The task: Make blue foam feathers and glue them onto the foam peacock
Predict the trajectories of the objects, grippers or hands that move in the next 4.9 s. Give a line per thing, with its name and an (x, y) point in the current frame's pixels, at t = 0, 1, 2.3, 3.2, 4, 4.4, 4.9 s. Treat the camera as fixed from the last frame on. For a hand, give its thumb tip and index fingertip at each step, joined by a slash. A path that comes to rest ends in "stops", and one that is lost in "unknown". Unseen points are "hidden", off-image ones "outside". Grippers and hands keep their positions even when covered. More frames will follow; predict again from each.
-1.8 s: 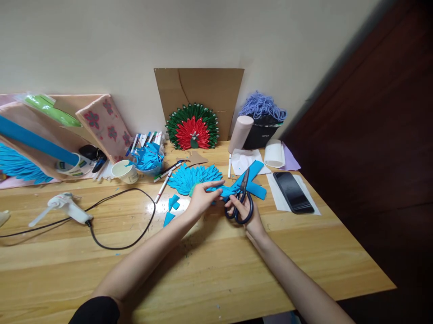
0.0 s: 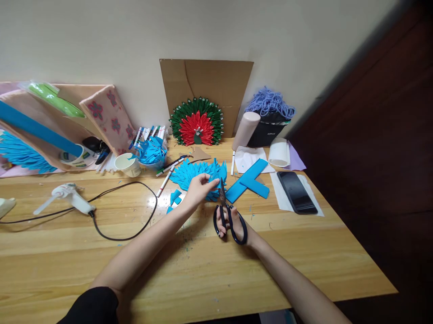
wide blue foam feather piece: (219, 175) (217, 177) (219, 180) (219, 182) (217, 183) (214, 181) (210, 174)

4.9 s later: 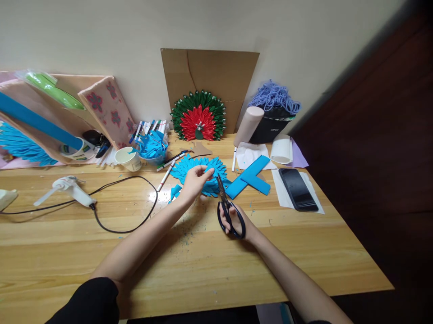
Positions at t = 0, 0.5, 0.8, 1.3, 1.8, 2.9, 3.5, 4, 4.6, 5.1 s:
black scissors: (227, 208) (227, 207) (227, 207) (227, 207) (228, 207) (227, 208) (227, 208) (226, 207) (246, 197) (241, 202)
wide blue foam feather piece: (211, 169) (212, 170) (212, 171) (214, 175) (215, 179) (216, 185) (215, 188) (197, 201) (188, 208) (181, 214)
blue foam offcut scraps: hidden hidden hidden hidden hidden hidden hidden hidden (225, 192) (179, 151)
left hand: (218, 169)/(213, 173) (218, 171)/(213, 173) (217, 169)/(212, 175) (219, 172)/(213, 177) (221, 174)/(214, 180) (220, 181)/(216, 184) (219, 182)/(214, 187) (201, 199)/(197, 198) (224, 197)/(231, 190) (176, 153)/(178, 152)
right hand: (233, 208)/(222, 214) (227, 206)/(221, 212) (234, 207)/(221, 213) (229, 206)/(221, 213) (230, 206)/(221, 213) (233, 207)/(220, 214) (230, 206)/(220, 215) (227, 204)/(220, 214) (258, 190)/(238, 200) (253, 193)/(234, 203)

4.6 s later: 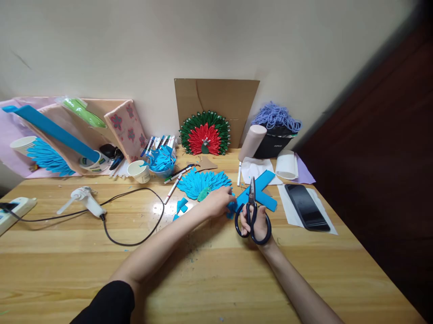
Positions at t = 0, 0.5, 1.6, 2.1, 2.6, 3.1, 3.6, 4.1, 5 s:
wide blue foam feather piece: (194, 222) (186, 228) stops
pointed blue foam feather piece: (175, 218) (175, 218) (175, 221) (176, 220) (176, 225) (173, 226) (172, 231) stops
blue foam offcut scraps: (231, 207) (188, 165) hidden hidden hidden hidden hidden hidden hidden
left hand: (230, 212)/(236, 204) (185, 167)/(187, 166) (177, 224)/(175, 218) (179, 222)/(180, 213) (179, 223)/(182, 223) (178, 221)/(181, 224) (175, 219)/(179, 217) (173, 218)/(177, 216) (170, 219)/(171, 218)
right hand: (264, 206)/(244, 215) (259, 209)/(240, 219) (206, 224)/(205, 218) (180, 219)/(180, 216) (183, 221)/(182, 221) (183, 226)/(179, 224) (184, 215)/(181, 216) (182, 221)/(176, 216) (183, 225)/(175, 217)

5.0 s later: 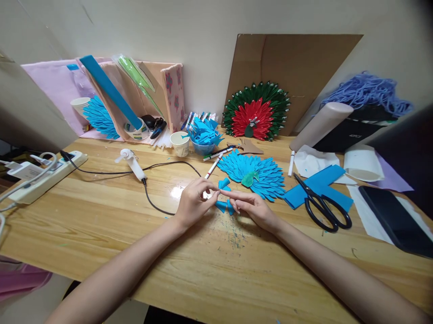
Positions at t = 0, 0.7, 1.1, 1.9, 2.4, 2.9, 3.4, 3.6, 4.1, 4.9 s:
left hand: (218, 193)/(219, 192) (217, 192)/(217, 193) (218, 194)/(219, 194) (218, 191)/(219, 191) (217, 190)/(218, 191) (204, 180)/(199, 183) (223, 207)/(221, 198) (224, 207)/(223, 201) (226, 202)/(228, 204) (227, 200)/(228, 202)
right hand: (235, 202)/(221, 192) (234, 200)/(221, 190) (240, 192)/(227, 181) (238, 195)/(221, 190) (242, 192)/(223, 188) (237, 192)/(237, 192) (225, 204)/(227, 204) (226, 204)/(227, 205) (230, 205)/(226, 203) (230, 202)/(229, 201)

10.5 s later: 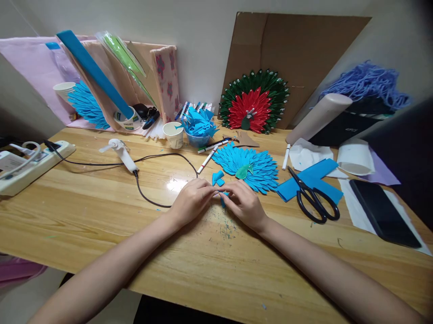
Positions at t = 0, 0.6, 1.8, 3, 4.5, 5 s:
left hand: (217, 194)/(219, 191) (217, 196)/(218, 196) (218, 195)/(218, 201) (218, 192)/(219, 197) (218, 196)/(221, 191) (217, 196)/(217, 198)

